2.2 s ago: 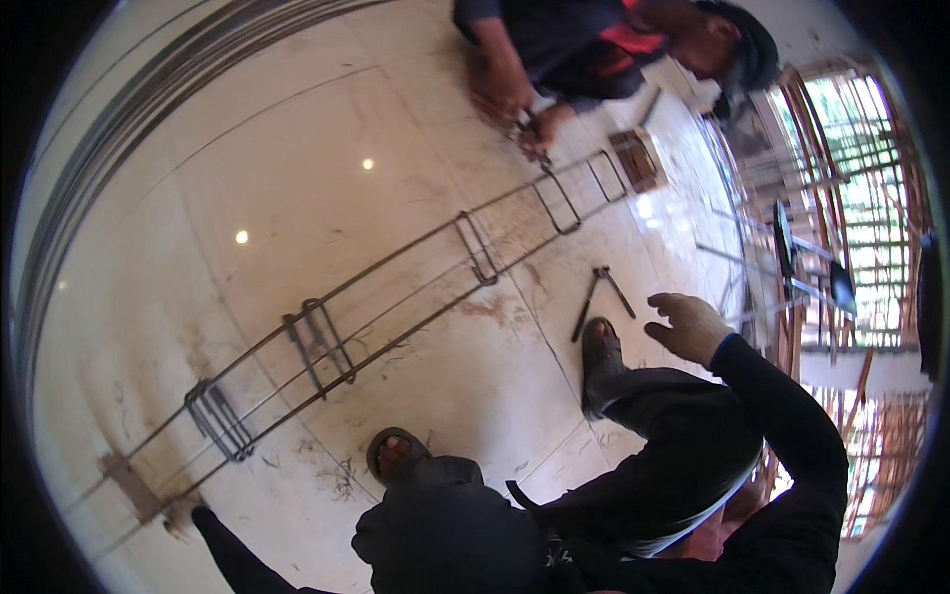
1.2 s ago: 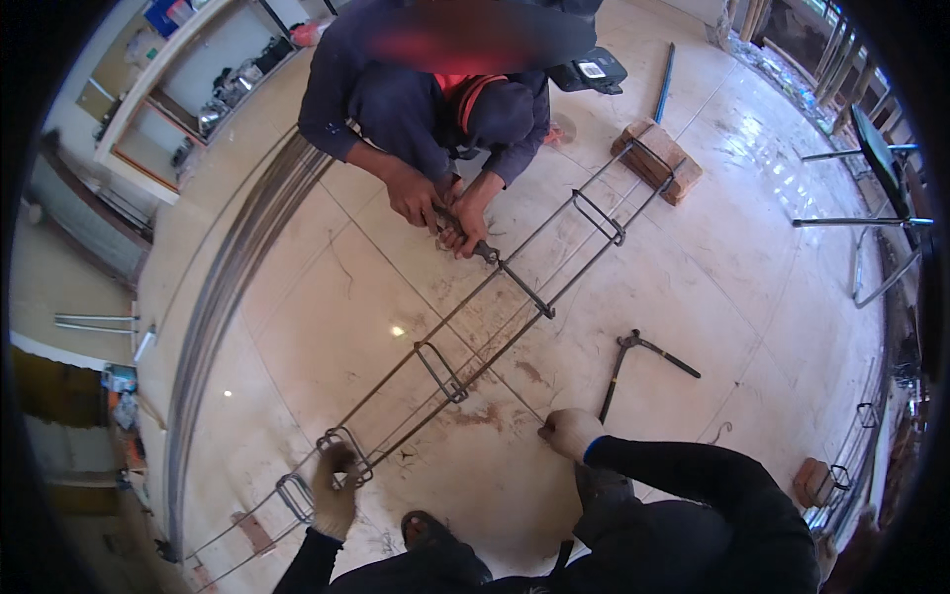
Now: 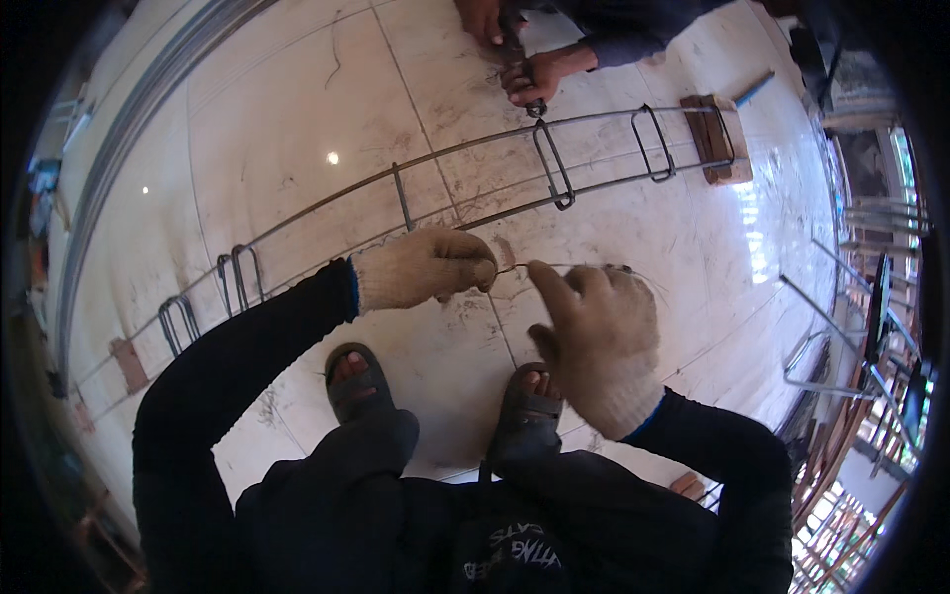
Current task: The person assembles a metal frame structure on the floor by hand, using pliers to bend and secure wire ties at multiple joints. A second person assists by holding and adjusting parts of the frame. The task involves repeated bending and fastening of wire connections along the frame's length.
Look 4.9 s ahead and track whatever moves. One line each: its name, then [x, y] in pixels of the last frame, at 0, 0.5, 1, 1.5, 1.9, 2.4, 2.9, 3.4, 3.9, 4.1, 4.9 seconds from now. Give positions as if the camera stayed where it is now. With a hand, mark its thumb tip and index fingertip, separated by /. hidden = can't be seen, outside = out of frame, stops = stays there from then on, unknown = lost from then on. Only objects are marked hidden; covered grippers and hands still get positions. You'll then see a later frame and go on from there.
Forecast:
thin tie wire: [514, 266] [494, 371] [423, 391] [448, 326] [447, 298] [447, 292] [466, 293] [464, 283] [460, 239] [449, 239] [437, 247]
rectangular steel stirrup: [402, 198] [402, 198] [402, 198] [402, 198] [410, 209] [413, 204] [414, 207] [418, 204] [415, 207] [418, 205] [423, 204]
left hand: [490, 278]/[483, 289] [474, 361]/[468, 353] [403, 364]/[394, 353] [424, 339]/[429, 301] [400, 225]/[394, 221] [414, 212]/[413, 217] [420, 212]/[417, 218] [414, 208]/[415, 214] [401, 203]/[390, 191] [425, 217]/[418, 189] [435, 196]/[423, 173]
right hand: [534, 334]/[537, 295] [516, 413]/[514, 369] [447, 246]/[502, 159] [442, 240]/[500, 161] [443, 238]/[499, 165] [443, 238]/[499, 174] [516, 230]/[525, 212] [481, 286]/[485, 278] [457, 246]/[470, 248] [449, 238]/[460, 236] [441, 241]/[438, 243]

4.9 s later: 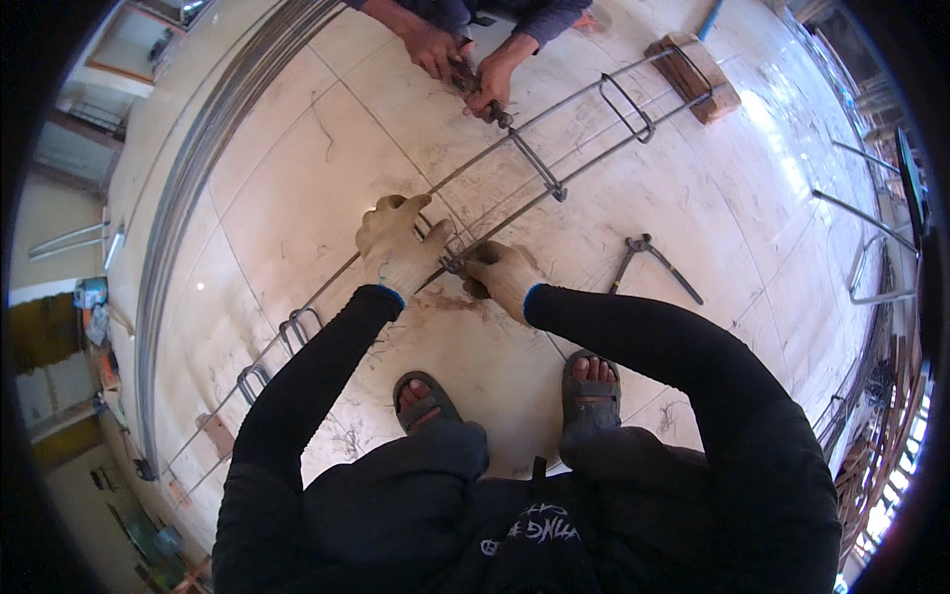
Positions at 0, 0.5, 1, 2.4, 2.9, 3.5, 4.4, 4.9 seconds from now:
thin tie wire: [465, 270] [472, 279] [467, 278] [461, 287] [456, 279] [432, 290] [436, 259] [444, 259]
left hand: [444, 227]/[429, 210] [449, 232]/[444, 224] [445, 270]/[442, 226] [454, 272]/[446, 250] [454, 280]/[457, 260] [449, 281]/[454, 256] [437, 260]/[442, 236] [424, 247]/[432, 235]
right hand: [466, 264]/[465, 267] [479, 285]/[475, 286] [479, 289]/[473, 281] [470, 299]/[471, 296] [461, 286]/[464, 290] [427, 342]/[431, 327] [444, 288]/[447, 264] [457, 262]/[450, 254]

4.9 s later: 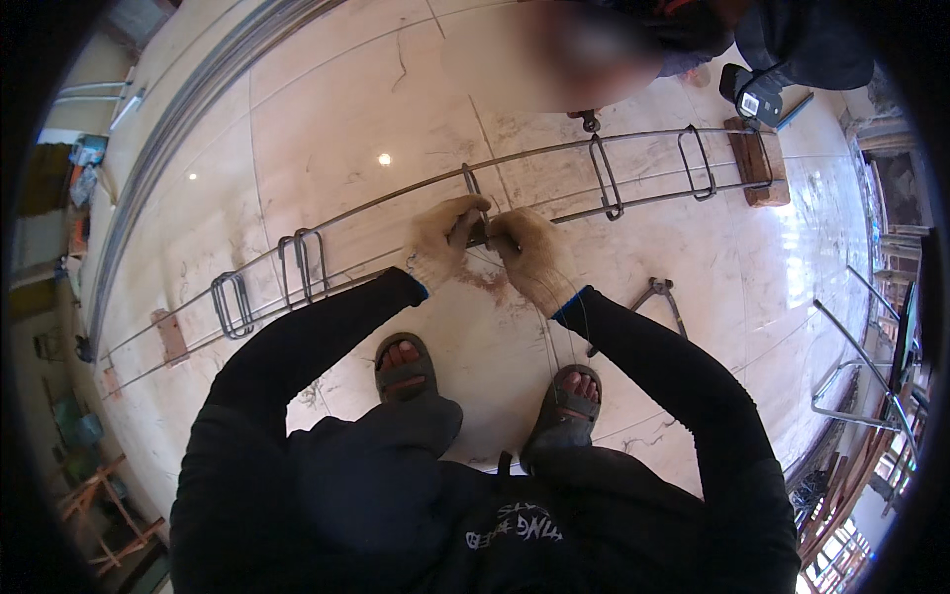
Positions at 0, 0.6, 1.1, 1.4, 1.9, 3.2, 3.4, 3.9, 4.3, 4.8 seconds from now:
rectangular steel stirrup: [475, 195] [477, 195] [479, 197] [478, 198] [490, 194] [506, 199] [492, 198] [476, 197] [488, 192] [486, 197]
left hand: [473, 211]/[484, 202] [473, 204]/[487, 211] [466, 207]/[480, 213] [458, 207]/[472, 214] [452, 207]/[465, 212] [490, 253]/[490, 255] [499, 230]/[488, 248] [471, 253]/[464, 248] [466, 239]/[453, 241] [487, 273]/[481, 245]
right hand: [502, 239]/[498, 228] [493, 246]/[495, 224] [482, 257]/[490, 249] [481, 270]/[489, 269] [482, 267]/[487, 260] [493, 261]/[478, 232] [500, 249]/[492, 211] [476, 256]/[482, 238] [485, 258]/[486, 238] [490, 258]/[490, 238]

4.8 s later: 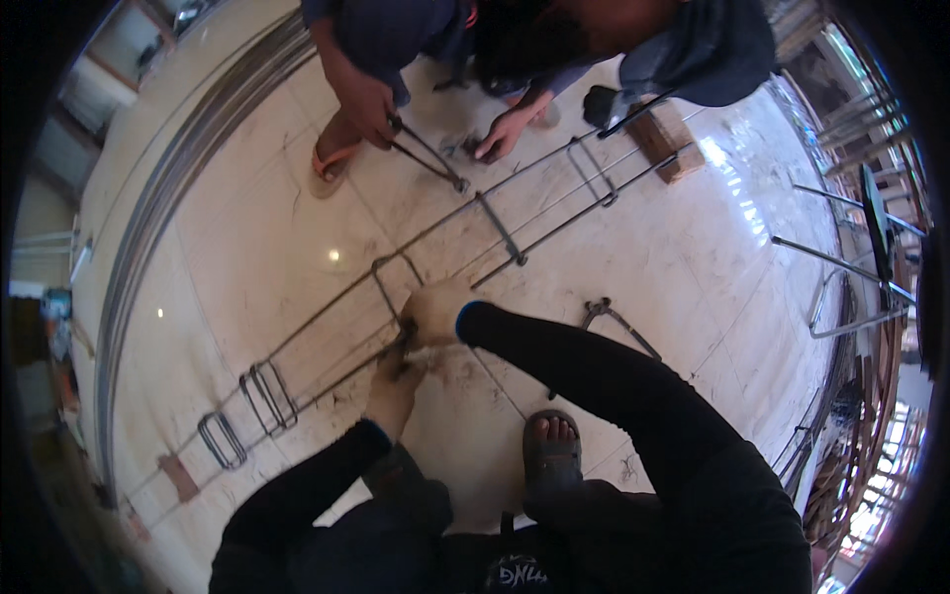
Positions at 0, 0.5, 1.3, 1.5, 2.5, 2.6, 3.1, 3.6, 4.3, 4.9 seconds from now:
thin tie wire: hidden [410, 339] [416, 341] [409, 339] [416, 352] [416, 352] [430, 370] [421, 342] [428, 343] [421, 339]
left hand: [421, 359]/[409, 333] [430, 356]/[418, 344] [442, 342]/[435, 338] [429, 344]/[421, 340] [414, 382]/[412, 379] [421, 391]/[417, 389] [446, 397]/[447, 396] [407, 349]/[429, 355] [429, 358]/[436, 352] [421, 349]/[416, 354]
right hand: [421, 344]/[416, 323] [418, 346]/[419, 324] [424, 342]/[425, 321] [418, 343]/[417, 326] [420, 342]/[422, 325] [419, 340]/[422, 323] [422, 340]/[423, 320] [421, 334]/[423, 318] [423, 333]/[419, 304] [425, 337]/[422, 324]

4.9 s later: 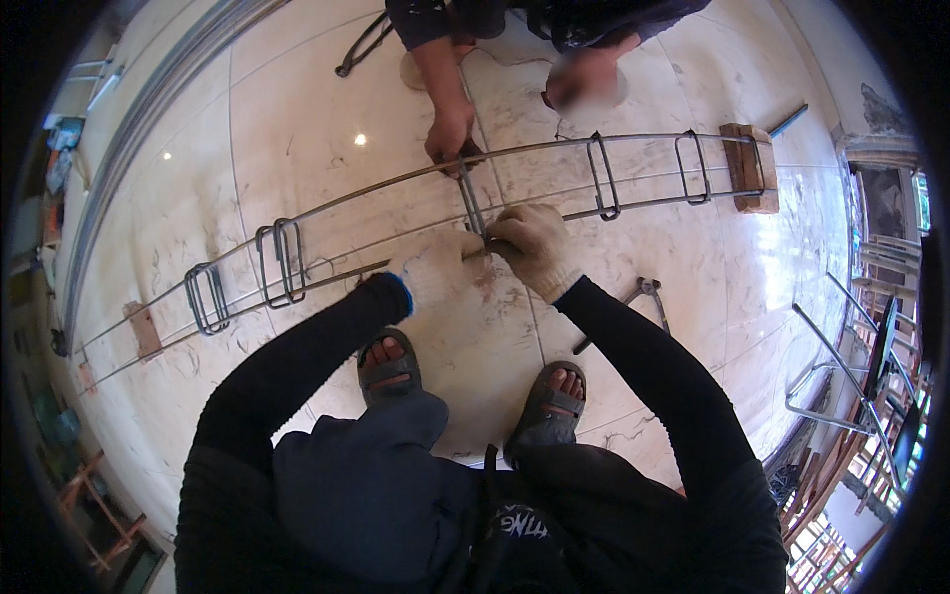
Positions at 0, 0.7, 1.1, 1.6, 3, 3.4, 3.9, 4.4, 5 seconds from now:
black long-handled pliers: [643, 303] [643, 303] [643, 303] [643, 303] [643, 303] [643, 303] [643, 303] [643, 303] [656, 331]
thin tie wire: [485, 249] [476, 245] [487, 243] [489, 252] [495, 255] [498, 309] [487, 301] [481, 303] [487, 310]
left hand: [483, 260]/[471, 263] [470, 247]/[467, 257] [486, 233]/[484, 252] [492, 261]/[490, 279] [496, 217]/[498, 240] [485, 268]/[494, 277] [479, 256]/[478, 271] [460, 245]/[470, 252] [469, 250]/[477, 262]
right hand: [490, 249]/[493, 235] [483, 240]/[492, 252] [473, 250]/[481, 258] [502, 259]/[491, 260] [487, 274]/[486, 274] [495, 247]/[498, 238] [507, 275]/[498, 260] [605, 326]/[633, 315] [648, 348]/[655, 345]

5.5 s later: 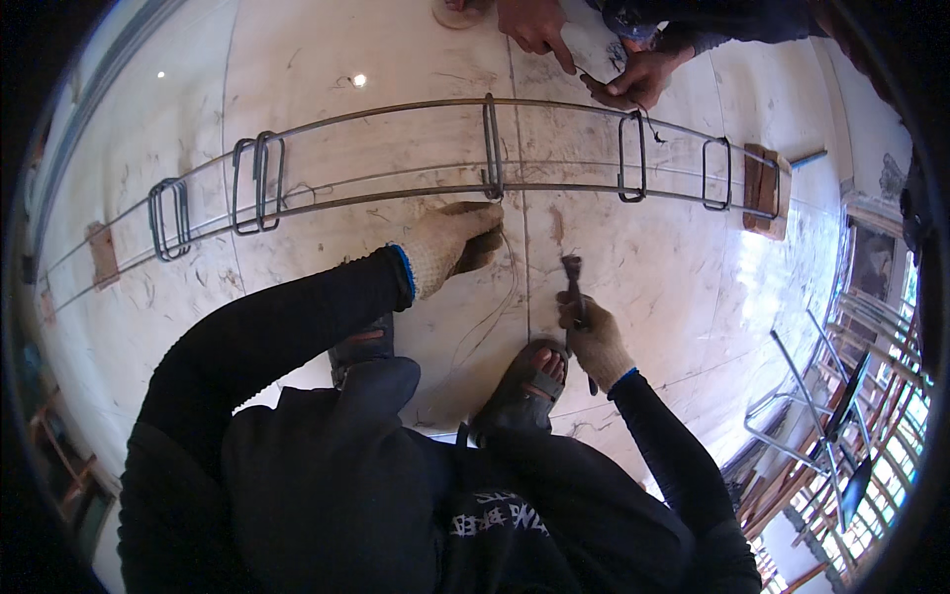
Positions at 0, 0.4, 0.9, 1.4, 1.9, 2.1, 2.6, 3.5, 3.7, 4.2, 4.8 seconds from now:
black long-handled pliers: [579, 304] [545, 254] [528, 243] [529, 252] [522, 268] [539, 289] [527, 289] [520, 253] [507, 261] [524, 248] [524, 248]
thin tie wire: [512, 267] [517, 268] [516, 268] [507, 274] [497, 217] [511, 207] [507, 213] [507, 209] stops
left hand: [494, 210]/[496, 218] [506, 214]/[504, 222] [505, 214]/[503, 229] [476, 223]/[468, 198] [486, 207]/[492, 213] [510, 194]/[524, 234] [505, 204]/[513, 224] [470, 174]/[496, 211] [471, 180]/[496, 213] stops
right hand: [572, 331]/[560, 315] [553, 279]/[533, 256] [538, 267]/[532, 252] [518, 250]/[525, 266] [513, 235]/[504, 256] [508, 240]/[503, 253] [492, 318]/[529, 274] [519, 316]/[530, 258] [517, 325]/[518, 266] [539, 312]/[539, 274] [533, 288]/[538, 284]

